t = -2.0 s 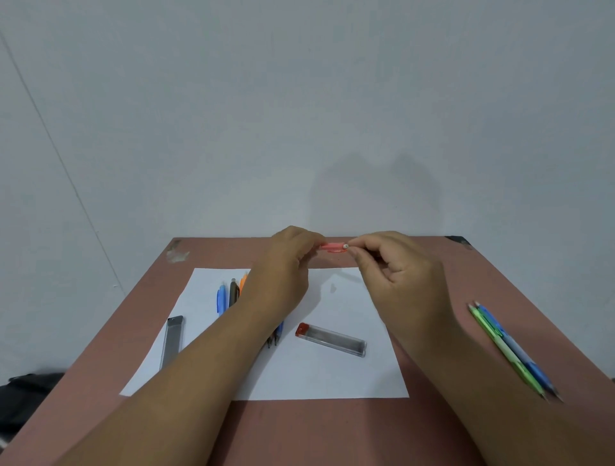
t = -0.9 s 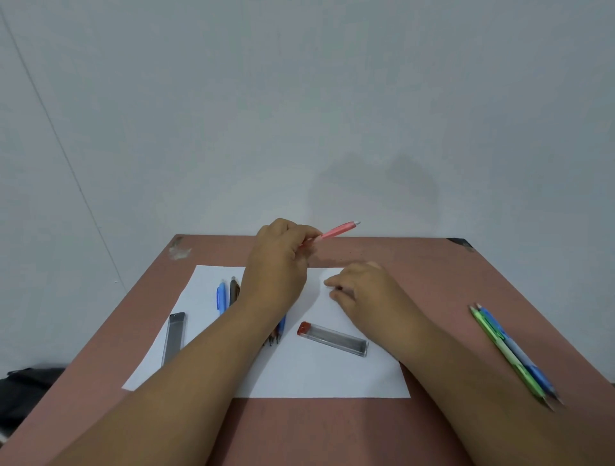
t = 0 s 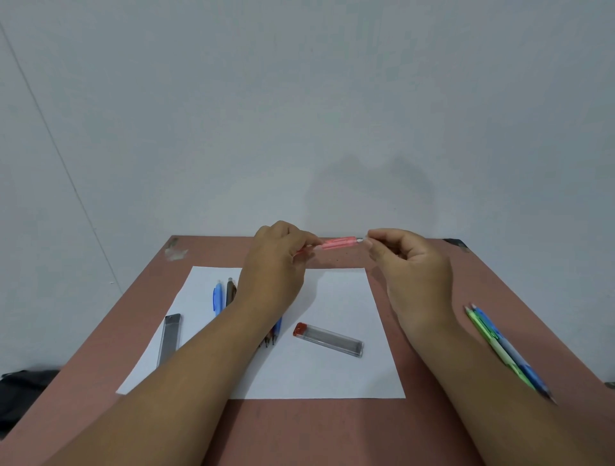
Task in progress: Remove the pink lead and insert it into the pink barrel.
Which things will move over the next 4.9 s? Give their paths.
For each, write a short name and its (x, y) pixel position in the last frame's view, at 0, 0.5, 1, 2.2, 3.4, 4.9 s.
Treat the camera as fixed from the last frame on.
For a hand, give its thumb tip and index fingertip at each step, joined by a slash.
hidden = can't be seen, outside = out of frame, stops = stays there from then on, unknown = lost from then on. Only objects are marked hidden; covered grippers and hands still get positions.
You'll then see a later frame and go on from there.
pink mechanical pencil: (319, 246) (334, 243) (395, 269) (410, 272) (409, 275) (408, 277)
clear end cap of pink pencil: (365, 239) hidden hidden (454, 244) (451, 249) (452, 250)
left hand: (307, 249)/(315, 241) (315, 250)/(327, 237) (371, 262)/(367, 256) (343, 236)/(372, 298) (386, 287)/(364, 307) (352, 247)/(370, 303)
right hand: (368, 240)/(371, 232) (372, 237)/(371, 231) (435, 226)/(415, 236) (448, 238)/(443, 253) (444, 241)/(440, 256) (446, 243)/(440, 253)

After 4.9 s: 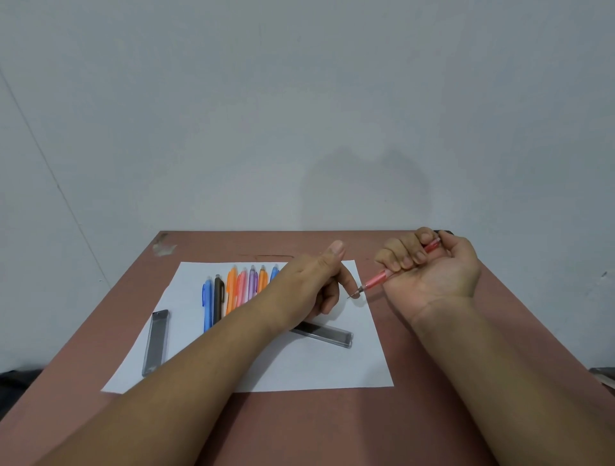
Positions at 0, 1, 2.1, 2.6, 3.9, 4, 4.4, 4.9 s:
pink mechanical pencil: (396, 268) (396, 266) (397, 267) (398, 267) (358, 231) (366, 233) (457, 244) (522, 322)
clear end cap of pink pencil: (438, 240) (438, 237) (437, 239) (439, 241) (407, 218) (415, 220) (468, 194) (484, 293)
left hand: (339, 239)/(358, 294) (338, 238)/(357, 294) (344, 249)/(355, 293) (338, 300)/(355, 297) (299, 241)/(306, 252) (305, 244)/(311, 255) (413, 300)/(418, 295) (503, 354)/(485, 310)
right hand: (433, 234)/(427, 244) (435, 228)/(423, 242) (432, 233)/(425, 242) (432, 235)/(429, 244) (379, 213)/(365, 220) (365, 227)/(361, 229) (445, 239)/(433, 234) (524, 322)/(504, 322)

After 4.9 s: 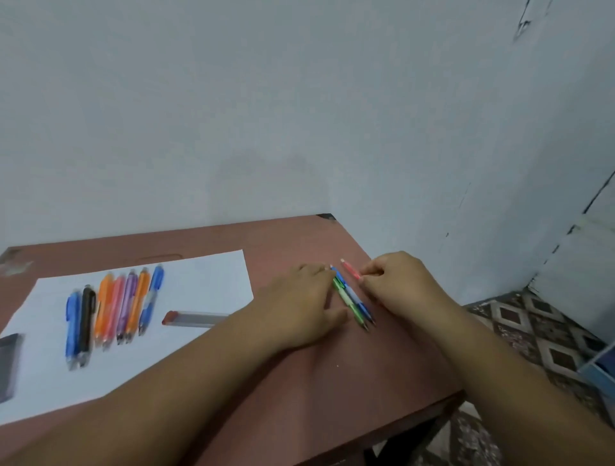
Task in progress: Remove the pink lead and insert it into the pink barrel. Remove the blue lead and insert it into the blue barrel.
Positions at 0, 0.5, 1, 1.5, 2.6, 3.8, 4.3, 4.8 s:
pink mechanical pencil: (357, 277) (349, 296) (331, 291) stops
blue mechanical pencil with grey grip: (151, 299) (151, 299) (151, 299) (151, 299) (170, 271) (135, 260) stops
clear end cap of blue pencil: hidden hidden hidden (147, 268) hidden (185, 245) (188, 254) (190, 253)
left hand: (349, 305)/(341, 273) (345, 306)/(331, 281) (273, 295)/(264, 251) (88, 288)/(99, 273) (93, 272)/(111, 279) (130, 264)/(137, 262) stops
right hand: (368, 277)/(357, 280) (354, 284)/(356, 295) (359, 271)/(348, 271) (210, 262)/(192, 262) (185, 262)/(176, 270) (218, 251)/(204, 250) (218, 266)/(195, 250) (197, 254)/(189, 257)

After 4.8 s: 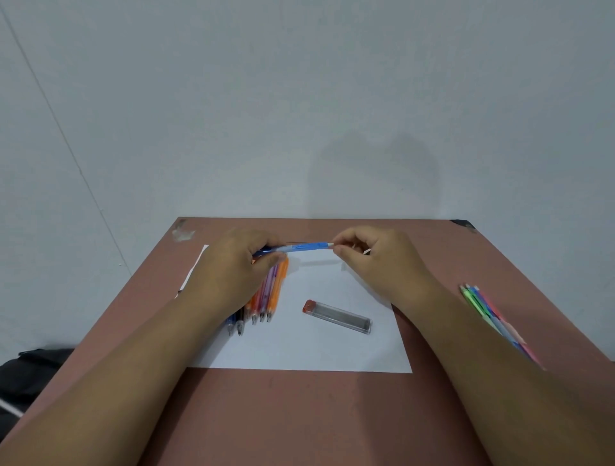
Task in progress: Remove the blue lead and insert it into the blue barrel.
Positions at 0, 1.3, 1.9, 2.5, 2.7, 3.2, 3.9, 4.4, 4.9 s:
blue mechanical pencil with grey grip: (290, 248) (297, 250) (330, 243) (326, 258) (321, 260) stops
clear lead case with red cap: (337, 316) (337, 316) (337, 316) (337, 316) (337, 316) (324, 281) (325, 264) (325, 248) (328, 245)
clear end cap of blue pencil: (332, 245) (343, 268) stops
left hand: (279, 249)/(285, 246) (285, 252)/(292, 245) (284, 246)/(287, 243) (292, 269)/(295, 274) (291, 267)/(295, 270) (310, 281)/(319, 267) (293, 247)/(304, 242) (302, 257)/(314, 251) (302, 258)/(314, 256)
right hand: (338, 247)/(332, 249) (336, 254)/(332, 231) (366, 238)/(358, 243) (337, 256)/(341, 258) (315, 317)/(324, 297) (320, 290)/(322, 280) (329, 275)/(309, 256) (356, 246)/(318, 234) (364, 249)/(313, 223)

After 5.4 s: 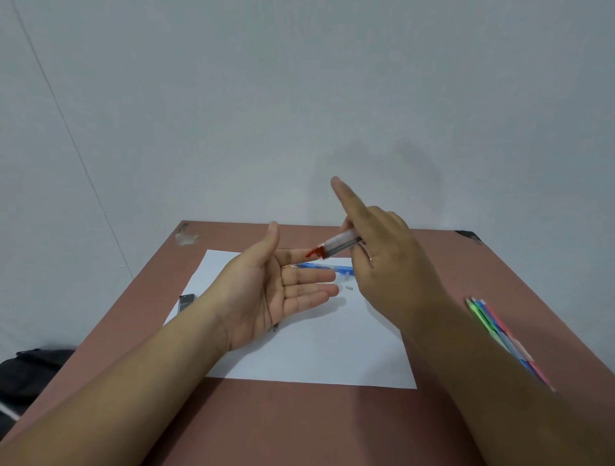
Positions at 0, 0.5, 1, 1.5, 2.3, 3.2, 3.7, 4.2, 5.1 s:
clear lead case with red cap: (338, 243) (333, 238) (322, 246) (328, 247) (352, 263) (358, 261) (360, 252) (356, 260) (345, 324)
left hand: (277, 224)/(321, 262) (262, 214)/(322, 261) (252, 211)/(319, 257) (253, 210)/(318, 257) (298, 248)/(301, 245) (256, 224)/(261, 240) (259, 225)/(263, 241) (262, 225)/(265, 242) (306, 256)/(308, 265)
right hand: (363, 243)/(334, 185) (360, 243)/(331, 194) (360, 250)/(304, 219) (355, 262)/(313, 211) (355, 274)/(349, 226) (348, 279)/(346, 252) (335, 276)/(360, 221) (337, 273)/(348, 226) (341, 272)/(338, 268)

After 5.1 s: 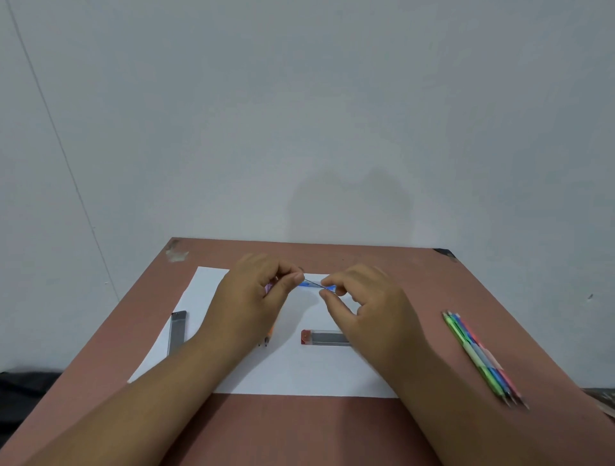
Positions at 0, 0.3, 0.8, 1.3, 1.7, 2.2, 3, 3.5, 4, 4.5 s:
blue mechanical pencil with grey grip: (315, 285) (315, 285) (315, 285) (327, 280) (310, 260) (315, 264) (316, 266) (318, 269) stops
thin graphite pencil lead: (313, 282) (318, 284) (357, 263) (362, 262) (356, 261) (336, 268) (338, 268) (338, 267) hidden hidden
left hand: (297, 273)/(299, 282) (306, 277)/(305, 283) (309, 277)/(316, 257) (313, 270)/(315, 273) (302, 264)/(303, 260) (310, 270)/(311, 266) (314, 270)/(315, 266) (316, 271)/(316, 267) stops
right hand: (330, 288)/(327, 284) (338, 288)/(333, 293) (357, 277)/(356, 280) (363, 272)/(362, 274) (374, 267)/(370, 268) (355, 272)/(351, 271) (354, 271)/(350, 270) (353, 271)/(349, 270) (355, 270)/(349, 271) (347, 267)/(343, 259)

